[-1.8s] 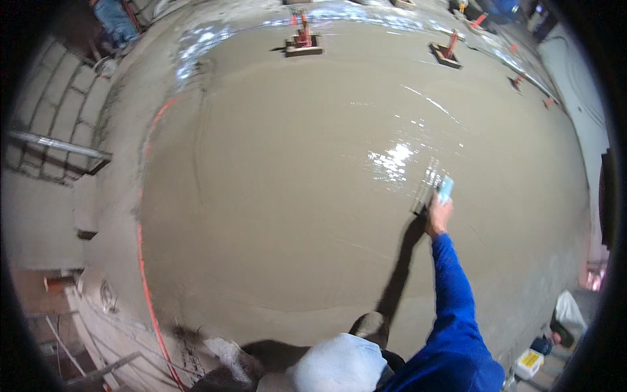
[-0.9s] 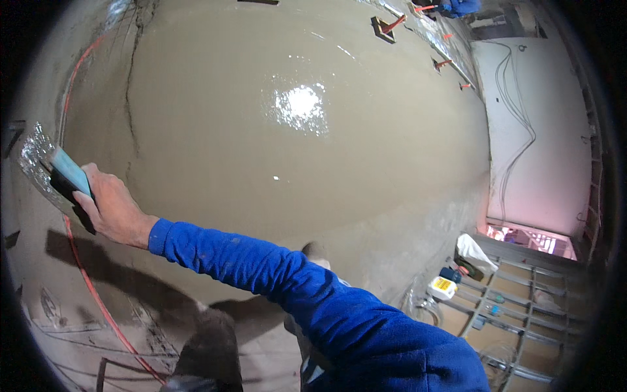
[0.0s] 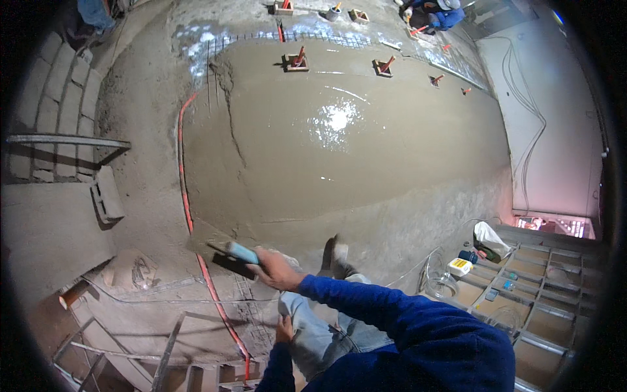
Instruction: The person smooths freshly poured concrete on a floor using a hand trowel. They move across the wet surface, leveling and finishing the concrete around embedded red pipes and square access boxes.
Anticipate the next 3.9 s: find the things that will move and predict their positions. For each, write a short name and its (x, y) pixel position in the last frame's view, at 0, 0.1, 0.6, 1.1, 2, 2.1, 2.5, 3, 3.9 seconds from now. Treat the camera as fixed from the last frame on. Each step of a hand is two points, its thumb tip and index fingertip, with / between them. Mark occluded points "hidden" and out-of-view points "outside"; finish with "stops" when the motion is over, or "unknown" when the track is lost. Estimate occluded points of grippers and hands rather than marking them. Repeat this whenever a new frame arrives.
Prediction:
steel hand trowel with light blue handle: (224, 249) (193, 242) (279, 245) (425, 279) (391, 262) (382, 254) (341, 257) (269, 185) (189, 165)
left hand: (292, 321)/(289, 313) (296, 332)/(286, 324) (276, 328)/(273, 328) (304, 326)/(290, 325) (249, 357)/(248, 354) (241, 362)/(243, 359) (213, 358)/(215, 353) (198, 356)/(201, 353) (68, 160)/(72, 162)
right hand: (251, 268)/(257, 259) (222, 261)/(225, 250) (300, 258)/(303, 250) (424, 295)/(427, 291) (387, 279)/(394, 274) (380, 275)/(385, 266) (354, 269)/(354, 266) (278, 198)/(290, 198) (182, 167)/(194, 176)

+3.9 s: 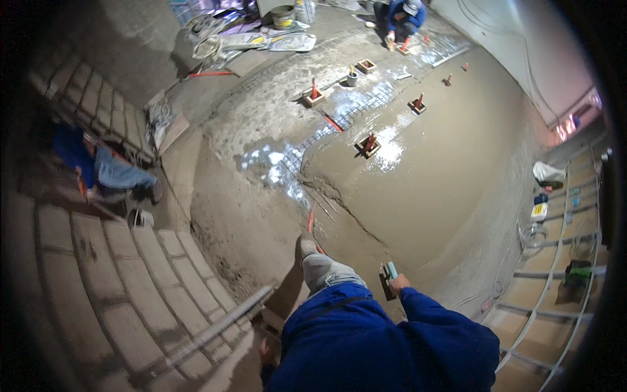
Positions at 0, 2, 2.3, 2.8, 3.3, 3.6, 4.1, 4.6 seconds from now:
steel hand trowel with light blue handle: (390, 275) (334, 189) (292, 189) (296, 144) (342, 110) (373, 95) (335, 103) (374, 66)
left hand: (267, 331)/(269, 330) outside (253, 28)/(256, 29) (277, 43)/(284, 43) (313, 27)/(318, 27) (325, 29)/(330, 30) outside (394, 13)/(398, 21)
right hand: (388, 280)/(396, 280) (327, 189)/(328, 195) (286, 187)/(285, 191) (291, 141)/(292, 144) (337, 109)/(339, 111) (366, 93)/(367, 96) (330, 97)/(327, 99) (373, 63)/(371, 66)

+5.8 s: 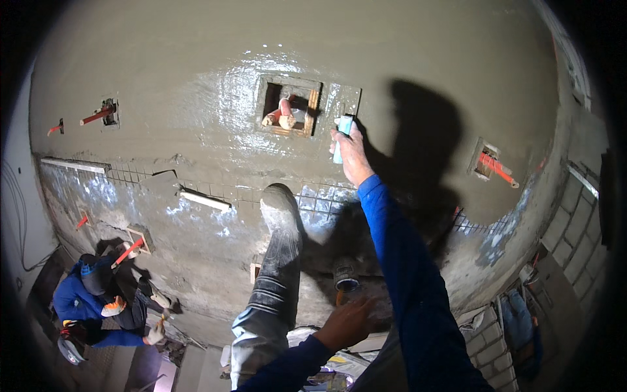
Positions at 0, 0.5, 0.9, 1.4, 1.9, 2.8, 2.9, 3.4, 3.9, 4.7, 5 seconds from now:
steel hand trowel with light blue handle: (343, 124) (331, 119) (335, 120) (407, 153) (338, 97) (327, 107) (326, 105) (447, 180) (454, 158) (442, 144) (404, 158)
left hand: (367, 322)/(375, 300) (372, 307)/(377, 287) (371, 304)/(374, 282) (378, 306)/(383, 281) (372, 296)/(375, 270) (375, 294)/(383, 272) (373, 294)/(383, 272) (374, 294)/(382, 275) (374, 294)/(381, 278) (384, 291)/(391, 274) (379, 288)/(385, 271)
right hand: (333, 133)/(335, 123) (316, 130)/(323, 121) (322, 132)/(339, 122) (399, 162)/(401, 155) (327, 109)/(334, 100) (311, 118)/(331, 109) (311, 115)/(332, 109) (436, 179)/(440, 174) (450, 164)/(453, 167) (435, 149)/(437, 150) (406, 173)/(408, 171)

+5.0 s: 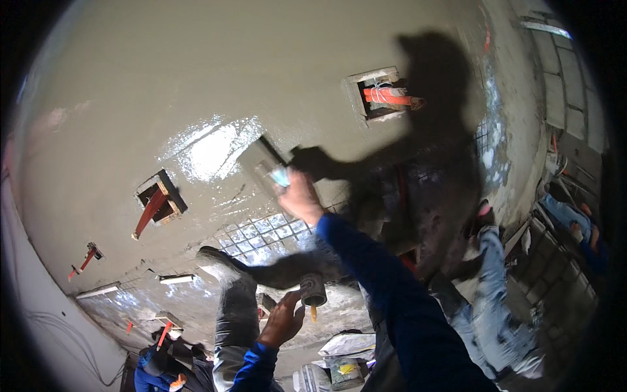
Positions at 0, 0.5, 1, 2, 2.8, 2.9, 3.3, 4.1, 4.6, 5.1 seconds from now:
steel hand trowel with light blue handle: (269, 171) (354, 138) (261, 191) (278, 119) (192, 221) (192, 221) (188, 219) (191, 228) (186, 217) (212, 252)
left hand: (303, 309)/(305, 291) (306, 308)/(308, 291) (310, 310)/(313, 291) (286, 329)/(284, 307) (287, 342)/(283, 319) (285, 341)/(281, 319) (271, 339)/(265, 318) (287, 339)/(287, 322) (262, 342)/(259, 324) (297, 352)/(299, 332)
right hand: (279, 183)/(285, 178) (355, 145)/(363, 142) (268, 202)/(272, 196) (275, 131)/(279, 126) (200, 223)/(197, 216) (200, 223)/(197, 216) (196, 222)/(192, 214) (199, 231)/(195, 224) (192, 220)/(188, 214) (222, 255)/(216, 244)

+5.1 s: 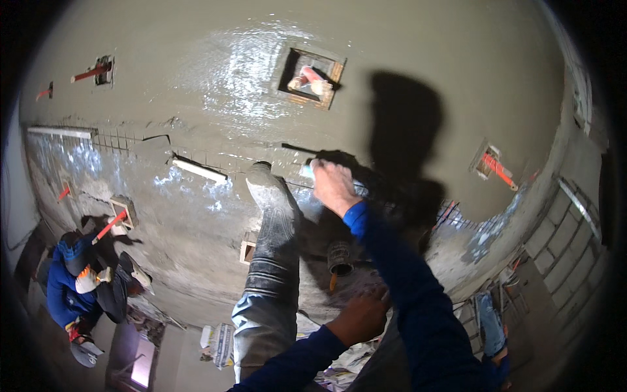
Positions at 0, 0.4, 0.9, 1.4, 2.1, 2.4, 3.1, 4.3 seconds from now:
steel hand trowel with light blue handle: (305, 170) (330, 122) (326, 123) (325, 123) (313, 135) (306, 121) (284, 181) (385, 132)
left hand: (379, 314)/(390, 294) (370, 304)/(380, 288) (375, 299)/(383, 279) (374, 297)/(384, 276) (373, 300)/(381, 283) (376, 299)/(383, 281) (373, 303)/(382, 286) (369, 294)/(379, 277)
right hand: (319, 180)/(316, 165) (345, 128)/(341, 123) (339, 125)/(335, 122) (337, 123)/(335, 124) (327, 149)/(327, 138) (316, 132)/(316, 121) (301, 189)/(301, 180) (373, 143)/(383, 136)

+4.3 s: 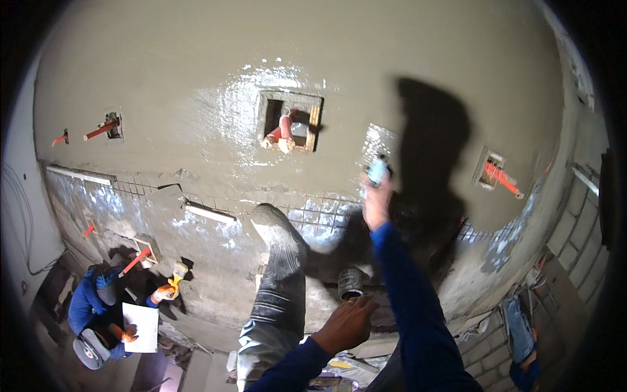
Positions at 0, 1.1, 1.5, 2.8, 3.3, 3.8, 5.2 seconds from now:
steel hand trowel with light blue handle: (377, 162) (296, 83) (293, 81) (298, 78) (351, 55) (343, 102) (234, 174)
left hand: (364, 321)/(374, 305) (361, 313)/(377, 291) (360, 313)/(374, 283) (360, 309)/(372, 285) (359, 310)/(371, 283) (356, 310)/(370, 288) (381, 329)/(384, 311)
right hand: (366, 174)/(376, 166) (308, 94)/(302, 77) (296, 94)/(297, 77) (299, 87)/(296, 74) (350, 63)/(358, 59) (337, 115)/(349, 108) (239, 193)/(243, 184)

